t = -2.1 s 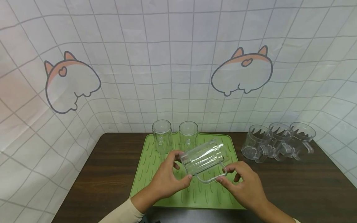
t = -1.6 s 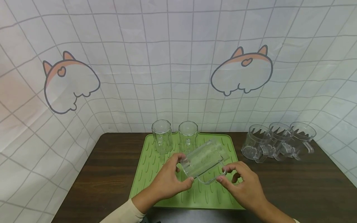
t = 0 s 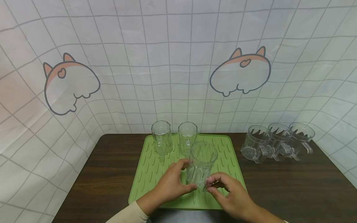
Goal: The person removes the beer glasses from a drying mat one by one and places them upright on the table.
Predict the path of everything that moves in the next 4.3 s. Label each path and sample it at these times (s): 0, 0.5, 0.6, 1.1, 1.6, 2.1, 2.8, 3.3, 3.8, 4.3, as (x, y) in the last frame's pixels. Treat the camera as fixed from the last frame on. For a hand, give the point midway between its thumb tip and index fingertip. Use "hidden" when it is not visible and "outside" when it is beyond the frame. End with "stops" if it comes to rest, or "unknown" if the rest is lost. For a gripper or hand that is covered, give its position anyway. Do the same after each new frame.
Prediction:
clear beer mug: (201, 165) (202, 164) (202, 164) (212, 162) (223, 160) (232, 161) (247, 162) (260, 164) (269, 166) (278, 166)
left hand: (193, 171) (194, 171) (194, 171) (188, 171) (176, 173) (162, 176) (148, 181) (144, 183) stops
right hand: (207, 184) (207, 185) (208, 184) (216, 182) (229, 180) (241, 181) (257, 183) (270, 184) (280, 186) (290, 186)

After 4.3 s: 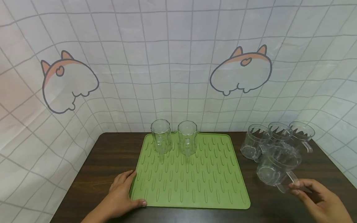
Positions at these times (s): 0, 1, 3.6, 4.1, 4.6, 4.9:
clear beer mug: (278, 165) (300, 166) (317, 167) stops
right hand: (289, 186) (309, 183) unknown

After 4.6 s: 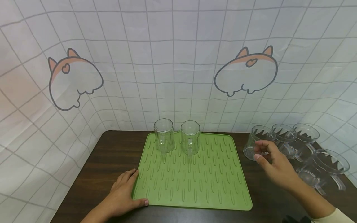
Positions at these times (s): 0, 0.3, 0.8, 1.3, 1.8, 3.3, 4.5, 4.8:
clear beer mug: (190, 138) (190, 138) (190, 138) (190, 138) (190, 138) (189, 138) (203, 149) (208, 153)
right hand: (251, 148) (239, 147) (223, 149) (210, 149) (201, 148) (188, 150) (203, 164) (210, 169)

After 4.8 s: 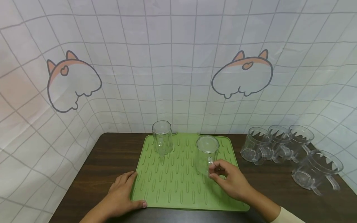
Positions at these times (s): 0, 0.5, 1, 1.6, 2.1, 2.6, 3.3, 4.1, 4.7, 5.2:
clear beer mug: (206, 155) (213, 159) (217, 161) (217, 160) (215, 161) (212, 162) (211, 163) (209, 165) (208, 164) (207, 163)
left hand: (144, 183) (144, 183) (144, 182) (156, 172) (167, 171) (175, 169) (188, 164) (196, 157) (196, 159) (194, 161)
right hand: (208, 170) (215, 176) (219, 178) (218, 178) (216, 178) (215, 178) (215, 178) (215, 179) (214, 178) (219, 170)

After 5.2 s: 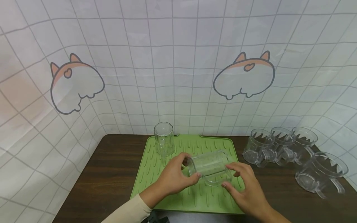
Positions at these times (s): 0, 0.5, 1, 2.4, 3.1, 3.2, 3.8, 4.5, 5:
clear beer mug: (209, 165) (209, 162) (210, 161) (208, 164) (215, 165) (218, 165) (230, 164) (244, 166) (255, 168)
left hand: (195, 163) (194, 165) (194, 166) (198, 171) (197, 171) (196, 171) (183, 172) (165, 177) (155, 178)
right hand: (222, 172) (224, 170) (223, 174) (214, 182) (218, 183) (220, 183) (233, 183) (248, 184) (260, 187)

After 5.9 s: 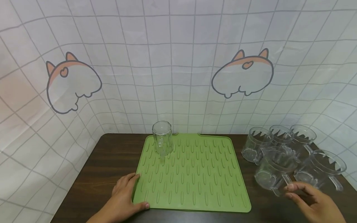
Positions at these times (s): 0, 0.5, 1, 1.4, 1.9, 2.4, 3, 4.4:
clear beer mug: (276, 169) (287, 170) (292, 171) stops
right hand: (282, 188) (294, 187) (296, 186) (299, 188) (303, 188) (311, 186) (282, 175) (213, 156)

